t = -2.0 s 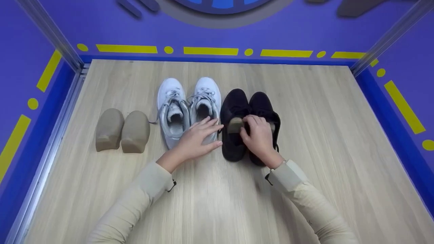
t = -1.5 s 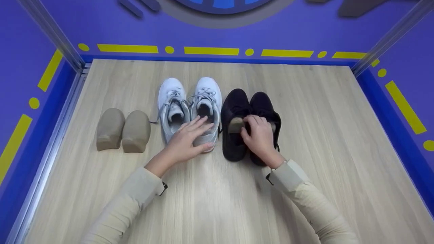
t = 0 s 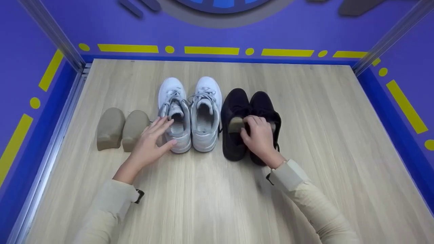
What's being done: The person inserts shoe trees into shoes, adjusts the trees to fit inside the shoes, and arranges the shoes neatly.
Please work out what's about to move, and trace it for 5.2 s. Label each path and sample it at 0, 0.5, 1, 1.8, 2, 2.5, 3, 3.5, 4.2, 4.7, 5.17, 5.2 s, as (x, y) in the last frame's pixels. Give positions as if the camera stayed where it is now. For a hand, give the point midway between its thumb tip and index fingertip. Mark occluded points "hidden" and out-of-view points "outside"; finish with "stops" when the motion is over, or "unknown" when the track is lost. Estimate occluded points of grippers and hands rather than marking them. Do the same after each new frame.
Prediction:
left hand: (178, 133) (166, 132) (155, 133) (145, 137) (144, 137) (142, 139) (141, 139) (140, 141) (141, 141) (140, 141) stops
right hand: (246, 127) (245, 127) (245, 128) (245, 127) (246, 127) (246, 126) (246, 126) (245, 126) (244, 123) (240, 121) stops

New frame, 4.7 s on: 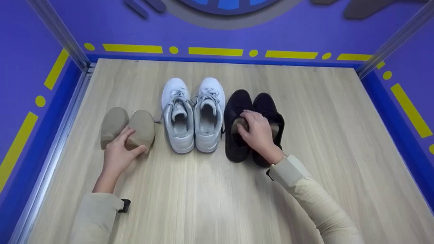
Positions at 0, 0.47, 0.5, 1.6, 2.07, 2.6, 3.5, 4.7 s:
tan shoe tree: (141, 130) (138, 130) (138, 130) (151, 130) (164, 134) (177, 136) (189, 135) (199, 134)
left hand: (143, 141) (140, 141) (140, 141) (151, 141) (163, 143) (176, 145) (188, 144) (198, 142)
right hand: (243, 122) (240, 121) (240, 120) (229, 118) (223, 115) (218, 113) (215, 111) (216, 109)

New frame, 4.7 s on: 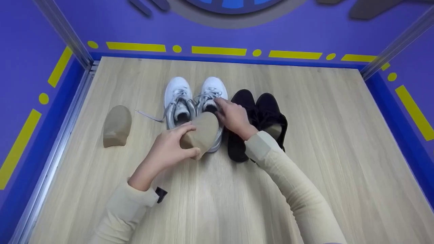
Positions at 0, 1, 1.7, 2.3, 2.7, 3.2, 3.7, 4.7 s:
tan shoe tree: (201, 134) (206, 129) (210, 128) (209, 131) (209, 131) (210, 131) (210, 130) hidden
left hand: (201, 141) (205, 131) (212, 132) stops

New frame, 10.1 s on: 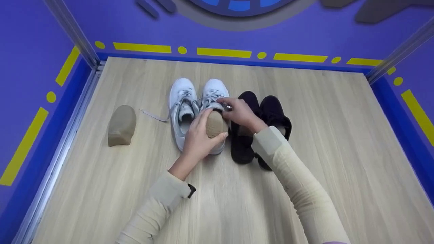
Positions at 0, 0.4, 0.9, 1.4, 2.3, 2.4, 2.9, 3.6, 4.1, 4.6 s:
tan shoe tree: (215, 124) (215, 121) (215, 120) (215, 119) (216, 119) (216, 119) (216, 118) (217, 118) (216, 117) (217, 115)
left hand: (222, 123) (222, 120) (221, 120) (221, 119) (223, 118) (223, 117) (223, 117) stops

